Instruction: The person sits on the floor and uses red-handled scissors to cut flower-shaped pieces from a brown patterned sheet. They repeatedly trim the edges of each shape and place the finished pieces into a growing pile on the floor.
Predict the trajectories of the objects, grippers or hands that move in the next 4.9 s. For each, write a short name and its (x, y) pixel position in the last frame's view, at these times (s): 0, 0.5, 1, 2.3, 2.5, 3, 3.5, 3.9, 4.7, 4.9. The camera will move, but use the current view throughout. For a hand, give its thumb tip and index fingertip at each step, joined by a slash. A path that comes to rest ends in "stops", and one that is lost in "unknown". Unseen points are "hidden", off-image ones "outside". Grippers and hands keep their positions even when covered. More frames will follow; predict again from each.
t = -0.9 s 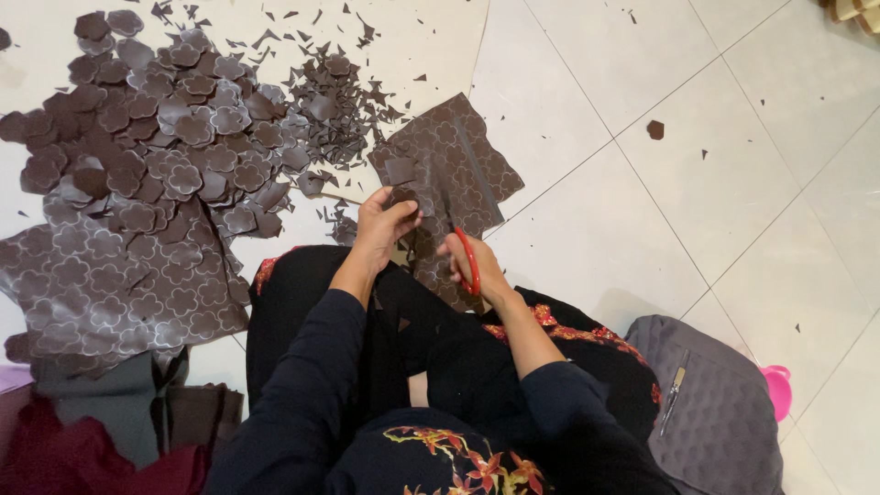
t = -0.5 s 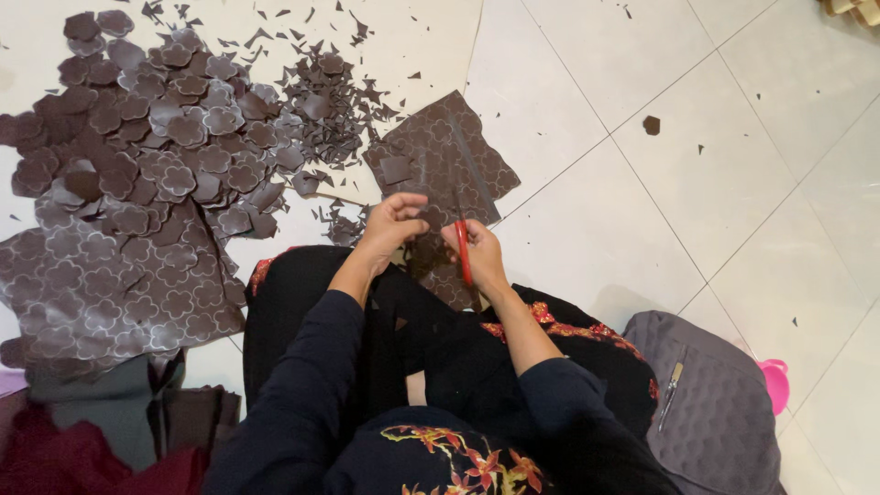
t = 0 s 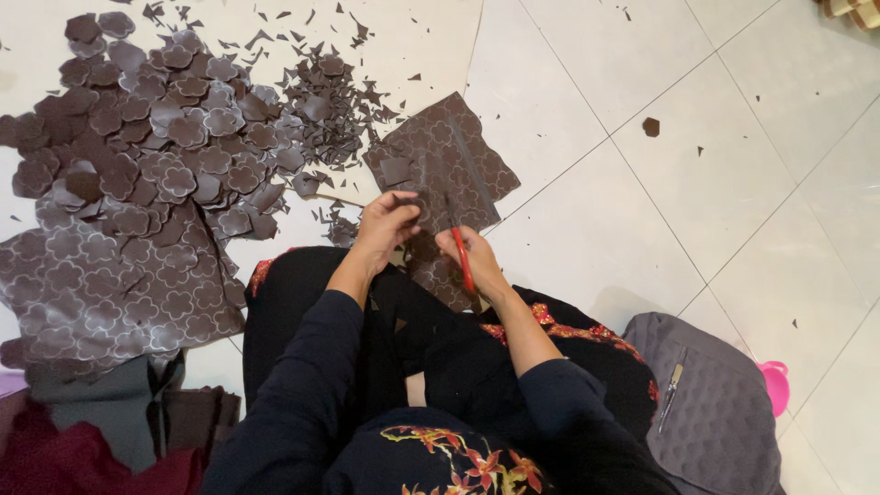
red-handled scissors: (457, 237) (440, 242) (439, 241) (452, 233) (444, 237) (444, 239) (450, 237) (446, 239) stops
left hand: (420, 203)/(421, 190) (415, 198)/(412, 184) (417, 200)/(405, 184) (414, 199)/(404, 176) (415, 199)/(404, 174) (416, 200)/(404, 178) (409, 192)/(409, 183) (417, 199)/(416, 193) stops
right hand: (440, 238)/(440, 244) (435, 246)/(427, 260) (436, 246)/(434, 267) (448, 240)/(446, 263) (440, 247)/(441, 264) (439, 245)/(447, 269) (441, 246)/(441, 258) (437, 251)/(440, 259) (441, 247)/(440, 266) (440, 245)/(444, 270)

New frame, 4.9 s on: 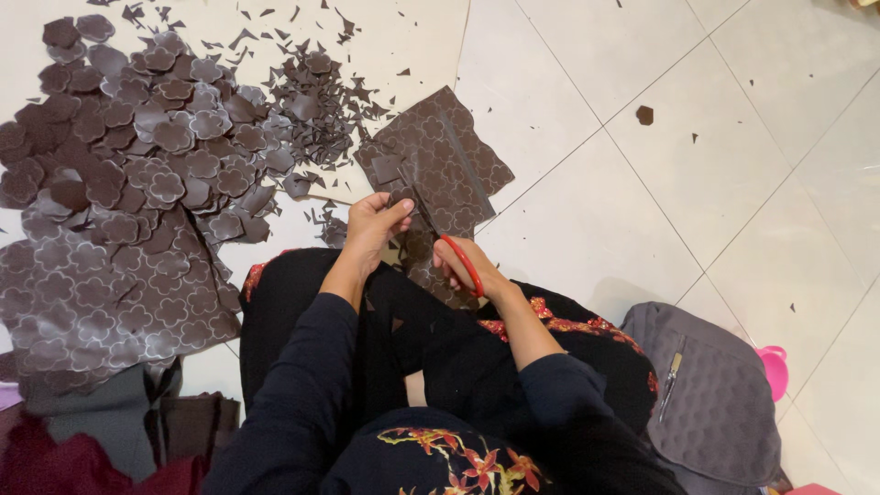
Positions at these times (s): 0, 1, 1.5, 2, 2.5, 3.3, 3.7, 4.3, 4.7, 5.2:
red-handled scissors: (439, 237) (430, 242) (392, 238) (382, 236) (383, 237) (394, 239) (398, 237) (434, 236) (435, 234) (476, 214)
small brown flower-shaped piece: (401, 202) (389, 210) (359, 204) (351, 205) (351, 205) (360, 204) (363, 204) (393, 202) (396, 202) (380, 193)
left hand: (413, 197)/(410, 197) (402, 201)/(396, 196) (368, 201)/(364, 198) (356, 196)/(354, 196) (356, 197)/(353, 195) (365, 197)/(366, 192) (370, 196)/(369, 192) (402, 193)/(402, 191) (406, 190)/(407, 188) (382, 181)/(385, 161)
right hand: (436, 242)/(440, 266) (424, 243)/(429, 270) (387, 244)/(394, 275) (373, 252)/(385, 277) (374, 252)/(384, 270) (380, 257)/(401, 266) (388, 257)/(409, 258) (429, 238)/(434, 266) (436, 236)/(440, 261) (487, 205)/(457, 229)

